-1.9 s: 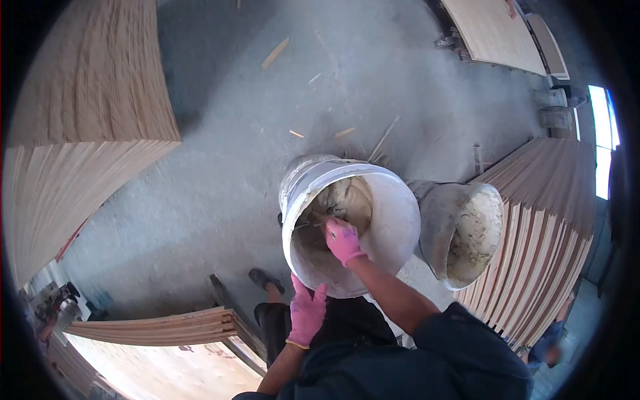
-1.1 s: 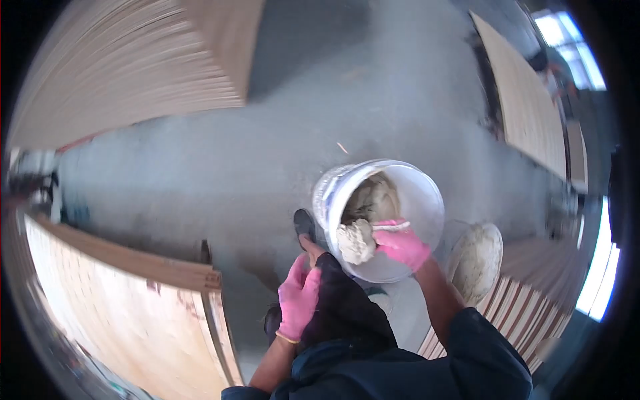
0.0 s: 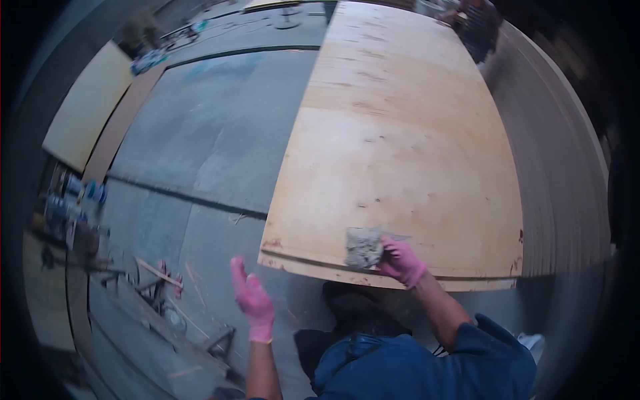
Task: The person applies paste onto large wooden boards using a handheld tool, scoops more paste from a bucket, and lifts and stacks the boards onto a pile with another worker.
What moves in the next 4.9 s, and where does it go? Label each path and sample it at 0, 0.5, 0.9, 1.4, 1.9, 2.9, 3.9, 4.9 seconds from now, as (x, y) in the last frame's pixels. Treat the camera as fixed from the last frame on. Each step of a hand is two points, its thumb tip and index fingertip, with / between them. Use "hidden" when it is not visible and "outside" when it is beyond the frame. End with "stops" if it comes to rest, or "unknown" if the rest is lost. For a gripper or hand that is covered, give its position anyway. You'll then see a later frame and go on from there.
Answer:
paste-covered putty scraper: (376, 246) (354, 225) (393, 206) (341, 213) (416, 279) (307, 263) (309, 178) (407, 133)
left hand: (254, 276)/(238, 260) (273, 204)/(276, 189) (329, 159)/(331, 140) (329, 160)/(332, 140) (344, 160)/(351, 142) (327, 134)/(336, 122) (322, 115)/(333, 104) (358, 73)/(364, 64)
right hand: (378, 244)/(363, 238) (357, 221)/(354, 209) (401, 199)/(399, 202) (344, 211)/(347, 214) (424, 278)/(423, 281) (304, 261)/(307, 264) (306, 175)/(310, 181) (406, 130)/(410, 140)

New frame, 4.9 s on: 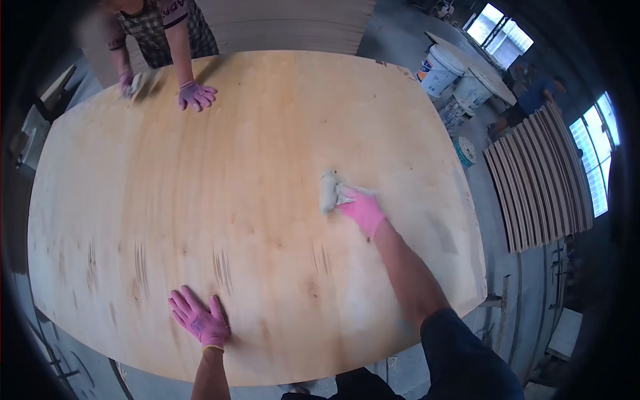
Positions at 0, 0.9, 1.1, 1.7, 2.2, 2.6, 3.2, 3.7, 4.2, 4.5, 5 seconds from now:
paste-covered putty scraper: (342, 192) (334, 322) (344, 370) (210, 338) (141, 295) (114, 217) (125, 368) (75, 334) (69, 333) (59, 291) (43, 249)
left hand: (212, 300)/(181, 290) (162, 336)/(145, 321) (161, 335)/(144, 320) (99, 324)/(85, 312) (75, 292)/(64, 278) (74, 286)/(63, 272) (56, 292)/(51, 282) (45, 296)/(39, 287) (41, 288)/(35, 278) (33, 271)/(29, 262) (32, 266)/(27, 258)
right hand: (344, 193)/(348, 186) (337, 326)/(329, 316) (348, 375)/(341, 365) (210, 341)/(220, 333) (140, 306)/(143, 291) (110, 218)/(118, 211) (126, 369)/(124, 362) (73, 333)/(76, 330) (69, 333)/(69, 328) (58, 295)/(60, 287) (41, 250)/(45, 246)

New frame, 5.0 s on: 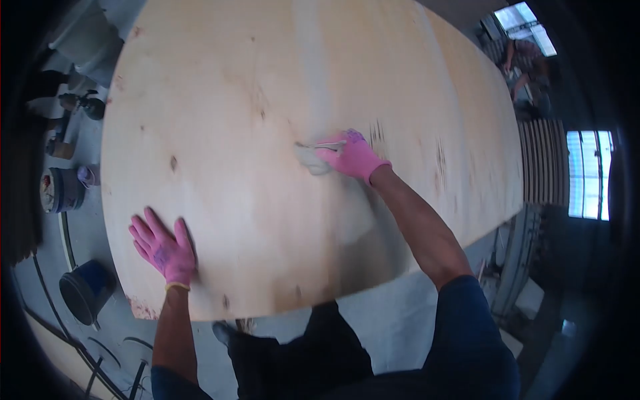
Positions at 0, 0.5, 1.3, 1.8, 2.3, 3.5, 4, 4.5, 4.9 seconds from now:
paste-covered putty scraper: (320, 151) (314, 309) (244, 121) (170, 97) (112, 133) hidden hidden hidden hidden
left hand: (177, 222)/(144, 210) (130, 253)/(107, 237) (114, 221)/(102, 216) (61, 240)/(60, 226) (35, 195)/(37, 194) unknown
right hand: (321, 155)/(323, 144) (318, 316)/(317, 305) (234, 121)/(253, 115) (168, 92)/(184, 95) (111, 131)/(117, 126) unknown

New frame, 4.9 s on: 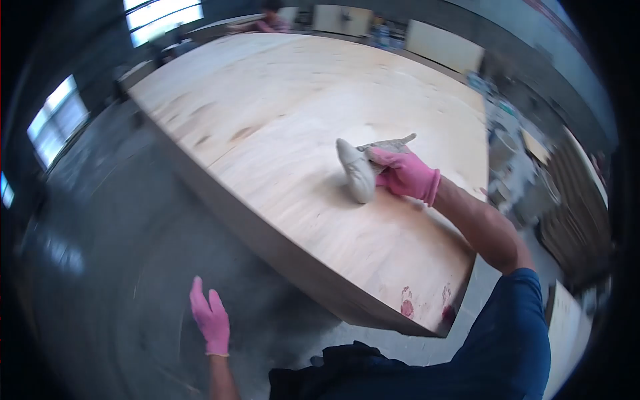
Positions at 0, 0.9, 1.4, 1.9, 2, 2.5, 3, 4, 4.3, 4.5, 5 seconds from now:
paste-covered putty scraper: (372, 160) (365, 45) (331, 70) (263, 122) (272, 114) (187, 141) (240, 63) (247, 52) (250, 50) (237, 51) (172, 86)
left hand: (210, 293)/(197, 280) (205, 86)/(201, 79) (206, 85)/(203, 78) (172, 92)/(171, 87) (170, 93)/(169, 88) (171, 93)/(172, 86) (183, 78)/(185, 71) (181, 78)/(183, 69) (168, 80)/(168, 74) (168, 79)/(168, 74) (155, 82)/(157, 78)
right hand: (377, 145)/(364, 147) (368, 41)/(368, 43) (330, 68)/(335, 70) (268, 116)/(272, 114) (271, 107)/(284, 108) (183, 141)/(191, 138) (239, 59)/(246, 61) (243, 49)/(252, 49) (248, 46)/(254, 48) (234, 51)/(243, 48) (170, 86)/(174, 85)

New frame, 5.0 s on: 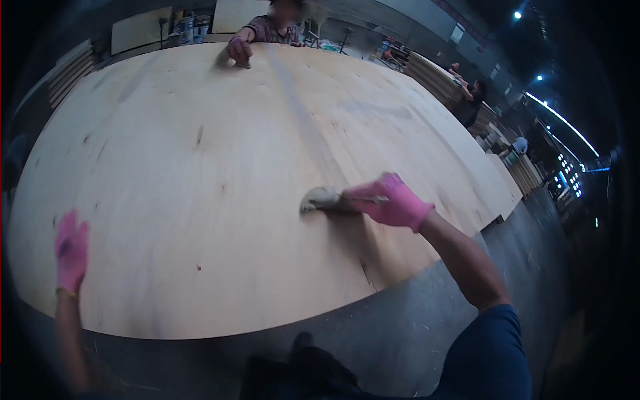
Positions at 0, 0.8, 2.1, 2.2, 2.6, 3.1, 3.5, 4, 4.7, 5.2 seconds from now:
paste-covered putty scraper: (338, 200) (330, 302) (88, 102) (106, 90) (107, 102) (53, 231) (51, 235) (30, 289) hidden hidden
left hand: (85, 231)/(73, 215) (67, 250)/(55, 231) unknown
right hand: (357, 201)/(348, 194) (330, 308)/(327, 293) (86, 98)/(92, 99) (106, 79)/(109, 82) (104, 103)/(113, 97) (52, 233)/(54, 226) (49, 240)/(54, 233) (29, 290)/(31, 284) unknown

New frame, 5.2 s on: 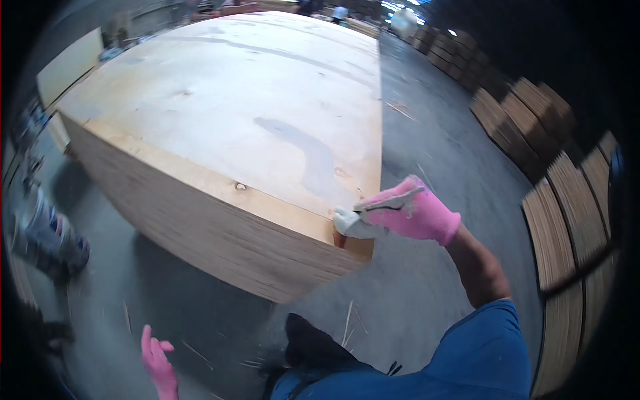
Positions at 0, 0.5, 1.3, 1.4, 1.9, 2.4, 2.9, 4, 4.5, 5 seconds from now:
paste-covered putty scraper: (368, 213) (321, 192) (314, 188) (314, 192) (132, 124) (84, 95) (104, 109) (70, 85) hidden hidden
left hand: (154, 341)/(148, 325) (102, 125)/(108, 102) (136, 67)/(142, 58) (136, 67)/(142, 58) (132, 71)/(140, 59) (94, 74)/(105, 62) (92, 73)/(103, 62) (73, 105)/(79, 107) (62, 128)/(66, 135) (55, 124)/(58, 127)
right hand: (369, 216)/(361, 205) (301, 192)/(312, 191) (319, 174)/(331, 183) (317, 173)/(330, 188) (127, 124)/(140, 127) (83, 90)/(91, 93) (102, 105)/(110, 112) (69, 84)/(73, 88) unknown

